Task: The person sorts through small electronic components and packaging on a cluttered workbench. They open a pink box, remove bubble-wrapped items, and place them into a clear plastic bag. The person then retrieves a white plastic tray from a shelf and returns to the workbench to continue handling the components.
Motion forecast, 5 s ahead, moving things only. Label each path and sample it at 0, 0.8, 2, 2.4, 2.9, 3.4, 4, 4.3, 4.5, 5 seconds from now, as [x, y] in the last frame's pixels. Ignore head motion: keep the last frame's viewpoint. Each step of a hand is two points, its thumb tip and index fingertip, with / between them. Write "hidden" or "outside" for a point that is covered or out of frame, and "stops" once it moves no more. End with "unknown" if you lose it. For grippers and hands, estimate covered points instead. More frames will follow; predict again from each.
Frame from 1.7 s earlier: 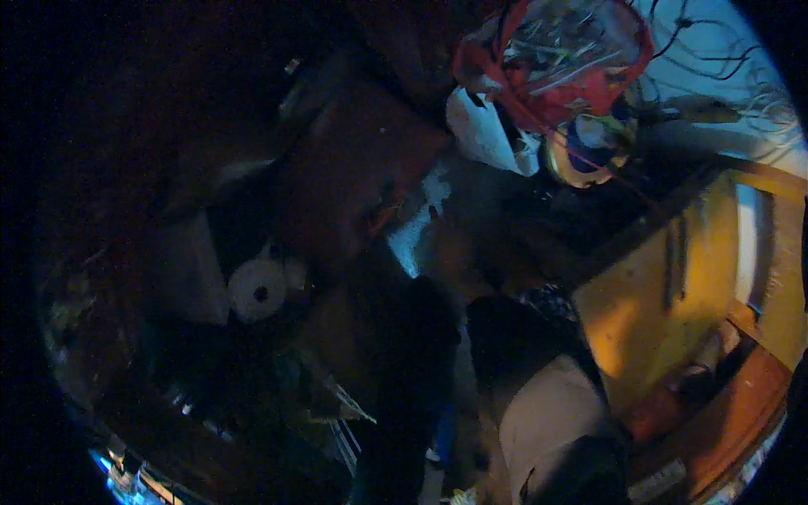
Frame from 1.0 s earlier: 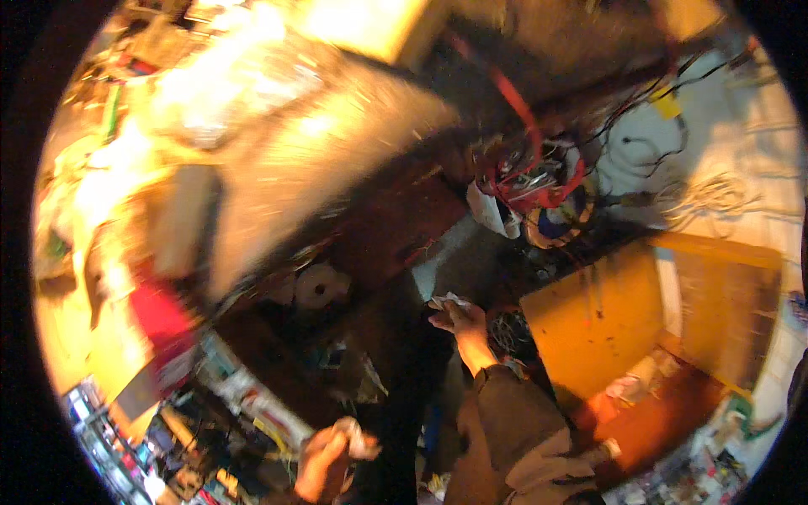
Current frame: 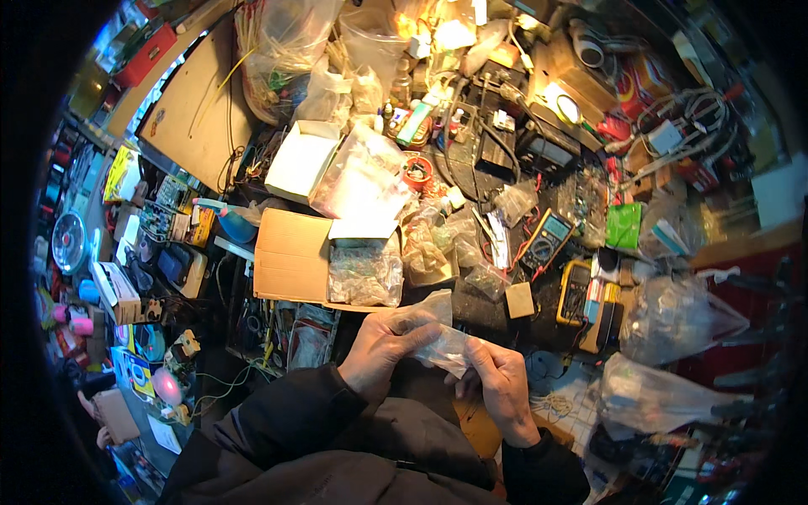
small clear plastic bag: [427, 312] [397, 257] [385, 293] [393, 361] [360, 364] [346, 313] [373, 308] [323, 275] [328, 255] [331, 281]
small clear plastic packet: [447, 350] [433, 259] hidden hidden hidden hidden hidden hidden hidden hidden
clear bag of small components: [366, 271] [366, 271] [366, 271] [366, 271] [361, 276] [370, 265] [394, 257] [391, 248] [395, 247] [399, 255]
left hand: [436, 331]/[441, 332] [420, 269]/[411, 245] [396, 300]/[399, 313] [393, 363]/[406, 357] [349, 358]/[363, 345] [336, 313]/[344, 295] [360, 302]/[369, 289] [312, 265]/[326, 258] [321, 247]/[334, 240] [387, 257]/[394, 246]
right hand: [465, 341]/[445, 353] [450, 263]/[446, 230] [393, 282]/[398, 273] [388, 333]/[384, 322] [365, 299]/[373, 283] [384, 259]/[389, 262] [385, 266]/[386, 262] [396, 237]/[394, 238] [396, 236]/[394, 236] [401, 244]/[393, 240]

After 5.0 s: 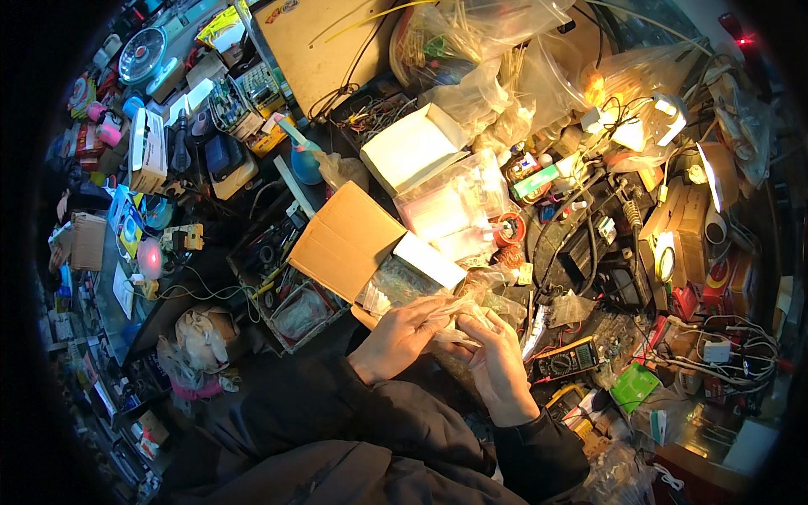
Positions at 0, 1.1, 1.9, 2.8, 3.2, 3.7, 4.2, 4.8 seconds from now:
clear bag of small components: [454, 323] [286, 324] [292, 316] [296, 355] [295, 349] stops
long clear bag of greenish components: hidden [410, 295] [451, 273] [343, 351] [343, 346] stops
stack of clear zip bags of components: hidden hidden [404, 301] [400, 303] [397, 301] [411, 306] [429, 312] [407, 305]
left hand: [443, 318]/[454, 305] [273, 314]/[302, 314] [290, 312]/[309, 303] [300, 359]/[312, 358] [299, 353]/[312, 350] stops
right hand: [464, 316]/[458, 303] [426, 326]/[436, 300] [450, 289]/[462, 277] [412, 308]/[420, 304] [392, 297]/[409, 312] [423, 314]/[429, 323] [455, 321]/[456, 319] [422, 313]/[421, 304]

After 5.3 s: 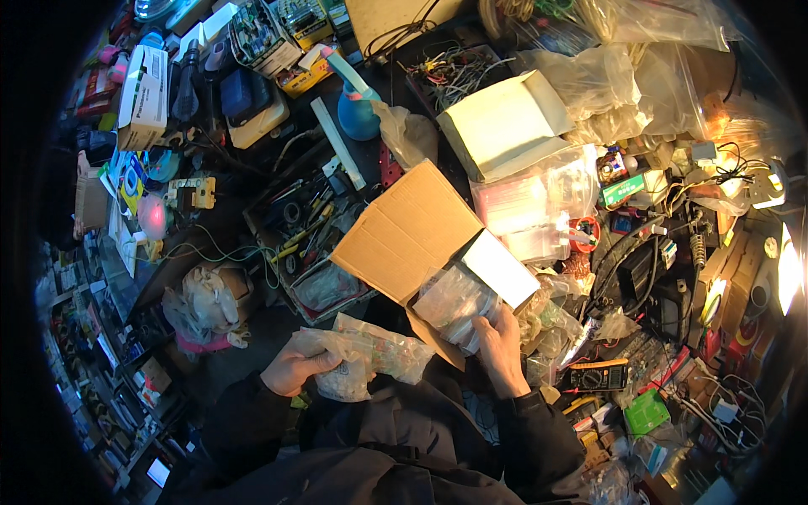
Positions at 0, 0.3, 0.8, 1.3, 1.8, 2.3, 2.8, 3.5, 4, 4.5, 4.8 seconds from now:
clear bag of small components: [337, 365] [334, 361] [331, 358] [329, 363] [331, 360] [330, 349] [347, 315] [331, 296] [327, 300] [339, 298] [346, 298]
long clear bag of greenish components: [388, 348] [384, 345] [380, 342] [379, 346] [385, 347] [389, 337] [413, 311] [461, 295] [449, 274] [466, 294] [463, 288]
stack of clear zip bags of components: [457, 306] [464, 311] [452, 305] [434, 307] [472, 326] stops
left hand: [337, 355]/[348, 350] [332, 351]/[346, 343] [328, 348]/[340, 337] [325, 354]/[338, 341] [332, 353]/[344, 334] [334, 348]/[347, 323] [360, 310]/[374, 282] [343, 284]/[358, 263] [331, 284]/[348, 265] [345, 281]/[362, 263] [355, 281]/[369, 265]
right hand: [474, 319]/[475, 308] [480, 330]/[486, 313] [489, 333]/[501, 307] [438, 304]/[424, 276] [505, 345]/[497, 332] [527, 270]/[537, 238] [528, 321]/[530, 301] [470, 302]/[488, 268] [459, 275]/[475, 242] [502, 307]/[510, 302] [473, 334]/[482, 328]

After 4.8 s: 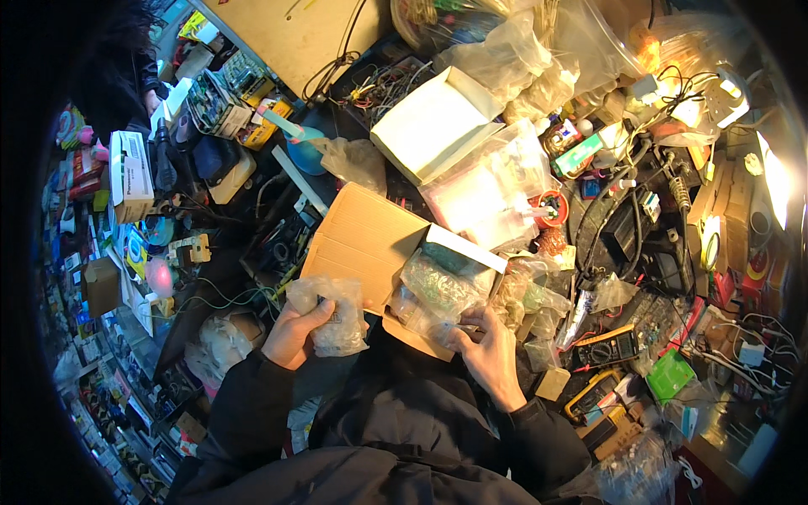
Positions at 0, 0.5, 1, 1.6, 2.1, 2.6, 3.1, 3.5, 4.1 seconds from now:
pink cardboard box: [404, 268] [404, 268] [404, 268] [404, 268] [404, 268] [404, 268] [404, 268] [402, 267] [423, 293]
clear bag of small components: [331, 316] [335, 313] [374, 306] [477, 354] [494, 383] [521, 357] [538, 292] stops
left hand: [328, 297]/[344, 283] [333, 295]/[348, 281] [369, 292]/[383, 275] [480, 361]/[482, 342] [491, 381]/[499, 374] [507, 361]/[502, 344] [376, 352]/[375, 338] [407, 302]/[396, 298] [372, 316]/[376, 289]
right hand: [458, 329]/[466, 322] [437, 301]/[432, 277] [459, 321]/[462, 300] [485, 355]/[482, 344] [494, 406]/[510, 378] [526, 363]/[532, 352] [551, 291]/[560, 278] [472, 267]/[483, 246] [485, 298]/[486, 282]

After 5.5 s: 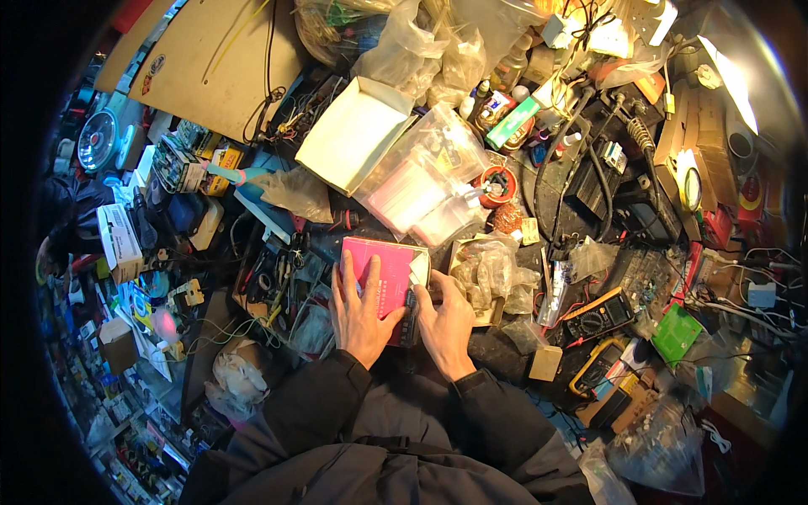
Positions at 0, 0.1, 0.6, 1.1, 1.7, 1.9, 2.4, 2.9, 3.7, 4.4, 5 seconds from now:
pink cardboard box: [385, 288] [384, 289] [386, 289] [378, 297] [377, 295] [377, 295] [370, 294] [371, 297] [388, 256] [646, 285] hidden
left hand: [398, 310]/[375, 257] [398, 311]/[388, 260] [403, 308]/[395, 259] [405, 286]/[410, 249] [404, 286]/[425, 265] [405, 287]/[422, 273] [409, 281]/[420, 269] [399, 295]/[418, 271] [377, 272]/[376, 248] [597, 277]/[583, 156] unknown
right hand: [422, 284]/[435, 271] [417, 281]/[428, 272] [422, 277]/[429, 270] [416, 278]/[424, 275] [406, 328]/[418, 312] [407, 326]/[417, 310] [393, 314]/[418, 297] [384, 331]/[416, 303] [391, 302]/[407, 264] [612, 370]/[667, 292] unknown

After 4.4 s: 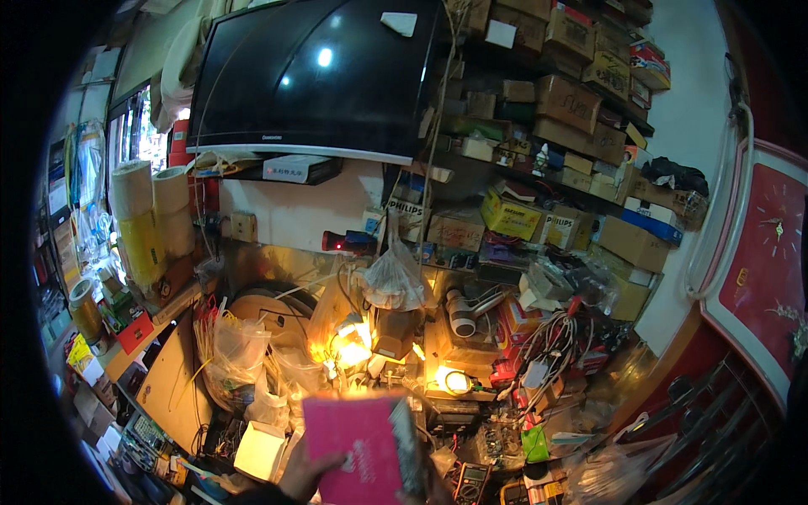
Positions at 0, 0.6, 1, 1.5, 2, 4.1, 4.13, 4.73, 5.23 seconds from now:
pink cardboard box: [361, 448] [467, 239] [465, 222] [465, 211] [464, 199] hidden hidden [466, 181] [466, 181]
white grid tray: hidden hidden hidden hidden hidden [472, 202] [472, 203] [471, 225] [469, 220]
left hand: [338, 453]/[334, 427] [445, 228]/[446, 231] [443, 201]/[450, 216] [451, 203]/[438, 201] [453, 232]/[469, 205] [452, 211]/[456, 214] [452, 216]/[455, 215] [449, 251]/[447, 230] [447, 238]/[449, 229]
right hand: [404, 485]/[428, 445] [498, 238]/[489, 243] [494, 212]/[484, 222] [491, 195]/[478, 205] [484, 204]/[492, 211] [495, 237]/[493, 232] [496, 241]/[493, 235] [494, 268]/[492, 263] [494, 259]/[494, 252]

